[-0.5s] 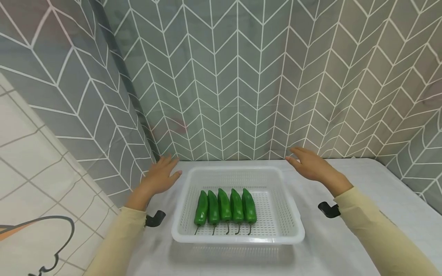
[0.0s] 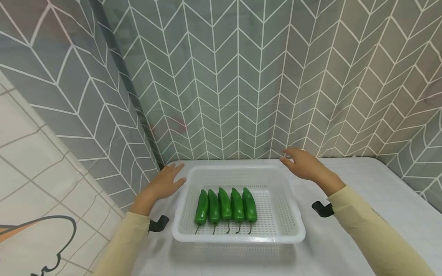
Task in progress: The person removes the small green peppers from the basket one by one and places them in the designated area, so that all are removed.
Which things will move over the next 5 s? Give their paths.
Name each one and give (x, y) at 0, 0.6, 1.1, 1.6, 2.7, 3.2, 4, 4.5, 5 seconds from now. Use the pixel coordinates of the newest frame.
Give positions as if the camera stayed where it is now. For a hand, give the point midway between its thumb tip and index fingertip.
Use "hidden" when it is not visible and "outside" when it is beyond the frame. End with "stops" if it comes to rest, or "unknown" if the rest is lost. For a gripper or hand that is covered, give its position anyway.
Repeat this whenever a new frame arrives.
right hand: (281, 156) (275, 159) (269, 158) (263, 161) (252, 171) (249, 176) (249, 191) (251, 199) (246, 199)

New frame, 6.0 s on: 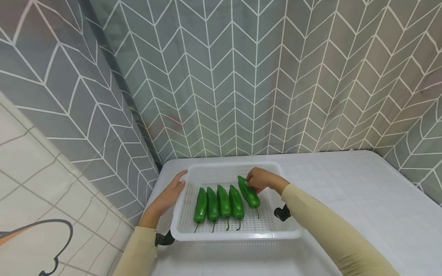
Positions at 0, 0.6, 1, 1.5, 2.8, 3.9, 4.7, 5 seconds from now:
small green pepper: (249, 193) (255, 182) (261, 177) (270, 173) (296, 173) (301, 188) (299, 195) (299, 195)
right hand: (246, 186) (252, 174) (258, 168) (268, 165) (295, 165) (302, 180) (299, 189) (300, 188)

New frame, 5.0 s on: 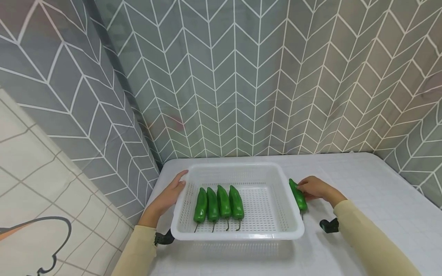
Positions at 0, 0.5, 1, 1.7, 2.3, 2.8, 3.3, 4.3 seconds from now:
right hand: (300, 189) (300, 182) (295, 172) (286, 163) (275, 158) (265, 158) (253, 163) (237, 180)

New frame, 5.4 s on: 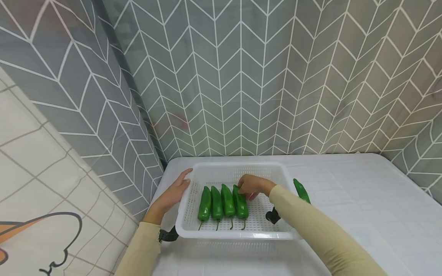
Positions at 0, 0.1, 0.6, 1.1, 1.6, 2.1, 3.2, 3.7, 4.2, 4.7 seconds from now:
small green pepper: (240, 202) (241, 202) (241, 202) (241, 198) (244, 194) (252, 188) (268, 179) (277, 176) (287, 173) (297, 173)
right hand: (237, 194) (237, 194) (236, 193) (236, 189) (240, 184) (248, 177) (265, 167) (274, 164) (286, 162) (297, 162)

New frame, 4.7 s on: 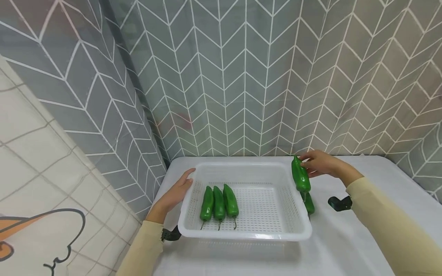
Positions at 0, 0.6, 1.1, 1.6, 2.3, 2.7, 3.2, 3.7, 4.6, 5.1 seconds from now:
small green pepper: (300, 175) (307, 179) (313, 185) (318, 188) (318, 196) stops
right hand: (301, 164) (307, 167) (313, 174) (317, 177) (316, 185) (316, 187) (317, 185) (313, 177) (297, 164) (289, 157)

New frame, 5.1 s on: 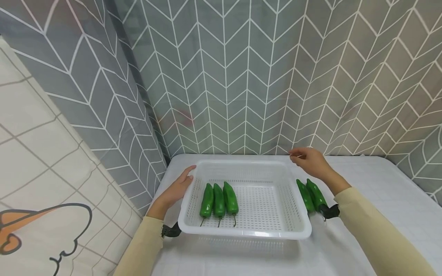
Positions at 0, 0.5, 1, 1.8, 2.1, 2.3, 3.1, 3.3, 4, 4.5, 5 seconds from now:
right hand: (290, 156) (280, 152) (267, 152) (247, 159) (243, 165) (240, 168) (235, 181) (233, 184) (230, 190) stops

